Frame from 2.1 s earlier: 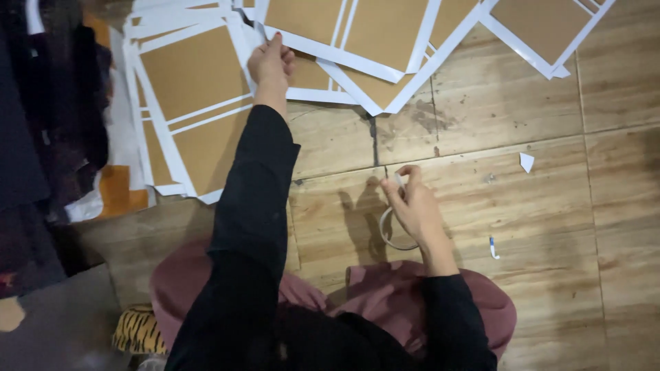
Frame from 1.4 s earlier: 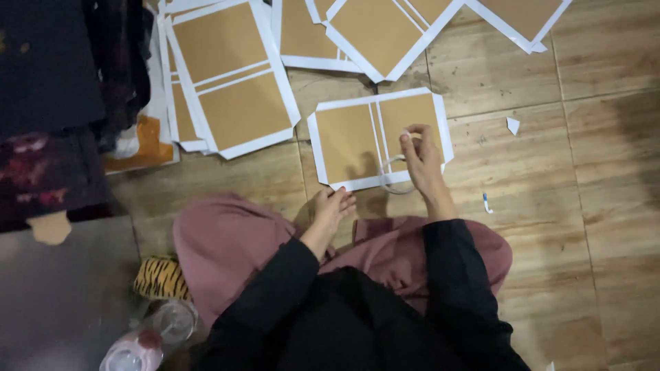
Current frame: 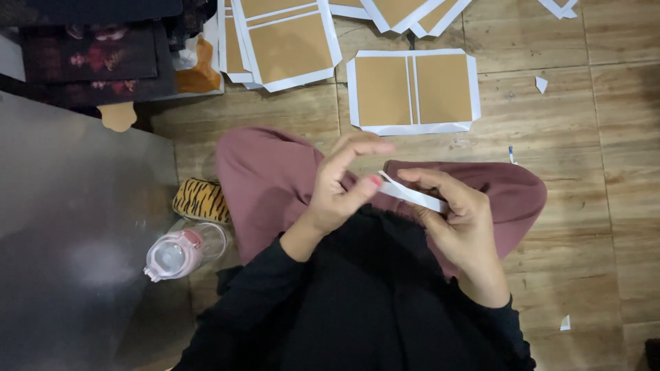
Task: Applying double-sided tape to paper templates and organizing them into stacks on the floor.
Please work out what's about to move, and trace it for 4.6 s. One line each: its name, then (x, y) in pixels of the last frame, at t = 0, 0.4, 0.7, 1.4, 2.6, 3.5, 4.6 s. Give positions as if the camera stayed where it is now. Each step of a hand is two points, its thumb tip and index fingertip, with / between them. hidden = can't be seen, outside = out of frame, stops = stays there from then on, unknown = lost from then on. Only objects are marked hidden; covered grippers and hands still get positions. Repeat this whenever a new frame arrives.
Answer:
roll of double-sided tape: (418, 196) (418, 196) (425, 193) (415, 173) (397, 160) (396, 159) (469, 148)
brown and white paper template: (412, 91) (412, 91) (412, 91) (412, 91) (412, 91) (412, 91) (407, 104)
left hand: (382, 179)/(391, 152) (393, 187)/(385, 184) (392, 185)/(380, 187) (379, 165)/(372, 169) (360, 139)/(363, 136) (361, 138)/(362, 135) (366, 135)/(366, 129)
right hand: (403, 201)/(402, 177) (405, 199)/(403, 186) (406, 189)/(407, 185) (402, 164)/(406, 161) (381, 145)/(385, 145) (380, 142)/(384, 143) (445, 138)/(451, 136)

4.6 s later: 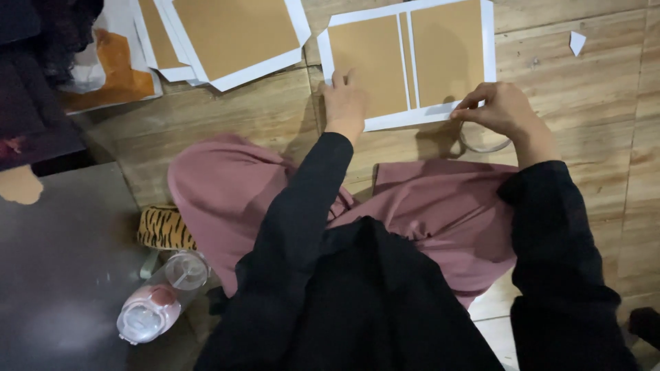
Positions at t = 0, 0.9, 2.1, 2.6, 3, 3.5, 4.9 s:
roll of double-sided tape: (485, 132) (499, 126) (490, 129) (488, 129) (489, 129) (483, 132) (472, 137)
left hand: (353, 103)/(352, 93) (348, 117)/(348, 102) (348, 117)/(347, 106) (430, 144)/(437, 113) (368, 173)/(361, 136) (451, 121)/(456, 111) (433, 152)/(437, 123)
right hand: (455, 117)/(464, 111) (482, 110)/(487, 105) (481, 108)/(485, 104) (482, 105)/(489, 102) (487, 103)/(492, 100) (478, 98)/(481, 103) (482, 74)/(506, 82)

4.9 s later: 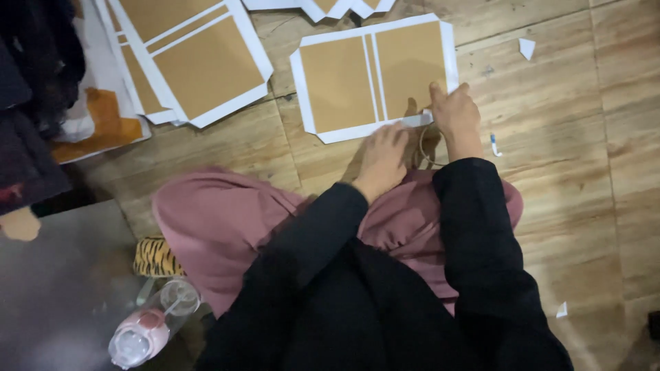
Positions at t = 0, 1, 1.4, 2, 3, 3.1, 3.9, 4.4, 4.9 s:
roll of double-sided tape: (437, 144) (434, 152) (418, 145) (389, 170) (359, 175) (362, 173) (365, 180) (364, 179) (357, 181)
brown and white paper template: (374, 77) (327, 49) (328, 53) (324, 69) stops
left hand: (399, 160)/(399, 134) (270, 44)/(241, 14) (357, 133)/(359, 118) (328, 156)/(331, 141) (332, 166)/(331, 163) (315, 161)/(309, 155) (328, 151)/(323, 148) (330, 155)/(323, 148) (322, 147)/(326, 141)
right hand: (436, 86)/(463, 91) (420, 140)/(418, 127) (408, 118)/(408, 120) (361, 147)/(368, 144) (340, 160)/(343, 158) (341, 157)/(343, 154) (339, 154)/(341, 150) stops

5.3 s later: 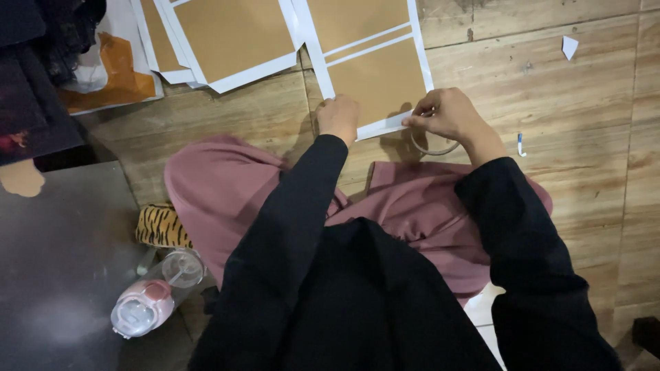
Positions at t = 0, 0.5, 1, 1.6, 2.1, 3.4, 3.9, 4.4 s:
roll of double-sided tape: (434, 135) (435, 133) (427, 126) hidden hidden (528, 23) stops
left hand: (344, 132)/(347, 119) (346, 135)/(346, 119) (356, 121)/(359, 109) (393, 121)/(394, 117) (395, 114)/(389, 110) (368, 99)/(367, 91) (369, 120)/(375, 116) (376, 128)/(380, 123)
right hand: (411, 121)/(419, 117) (414, 121)/(418, 119) (417, 117)/(416, 113) (412, 123)/(407, 114) (404, 113)/(406, 107) (455, 116)/(482, 97) (381, 146)/(387, 135) (377, 130)/(387, 120)

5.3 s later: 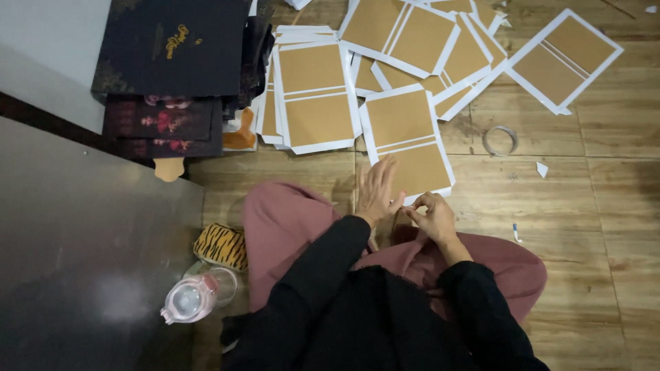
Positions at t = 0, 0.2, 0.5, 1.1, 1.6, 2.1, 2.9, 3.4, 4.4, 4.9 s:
left hand: (405, 194)/(402, 167) (396, 209)/(404, 193) (392, 210)/(399, 198) (390, 208)/(396, 195) (387, 209)/(392, 201) (388, 208)/(389, 204) (390, 216)/(392, 207) stops
right hand: (408, 209)/(415, 210) (408, 204)/(416, 207) (422, 198)/(428, 203) (430, 199)/(436, 203) (431, 203)/(435, 205) (432, 203)/(434, 203) (435, 206)/(436, 205) (434, 207)/(434, 206) stops

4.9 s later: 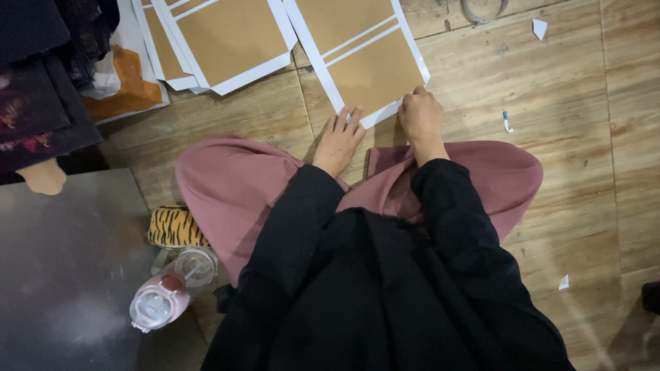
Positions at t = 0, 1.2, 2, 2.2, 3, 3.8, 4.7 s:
brown and white paper template: (361, 40) (368, 34) (330, 61) (332, 67) (569, 24) (546, 37) (546, 37)
bunch of brown and white paper templates: outside outside outside outside outside outside (357, 66)
left hand: (353, 139)/(355, 125) (367, 135)/(379, 114) (311, 119)/(292, 108) (313, 116)/(298, 112) (326, 139)/(327, 134) (346, 145)/(328, 88) (343, 111)/(325, 93)
right hand: (404, 108)/(408, 107) (410, 100)/(430, 103) (372, 115)/(389, 109) (371, 117)/(388, 113) (649, 64)/outside outside (361, 129)/(359, 129)

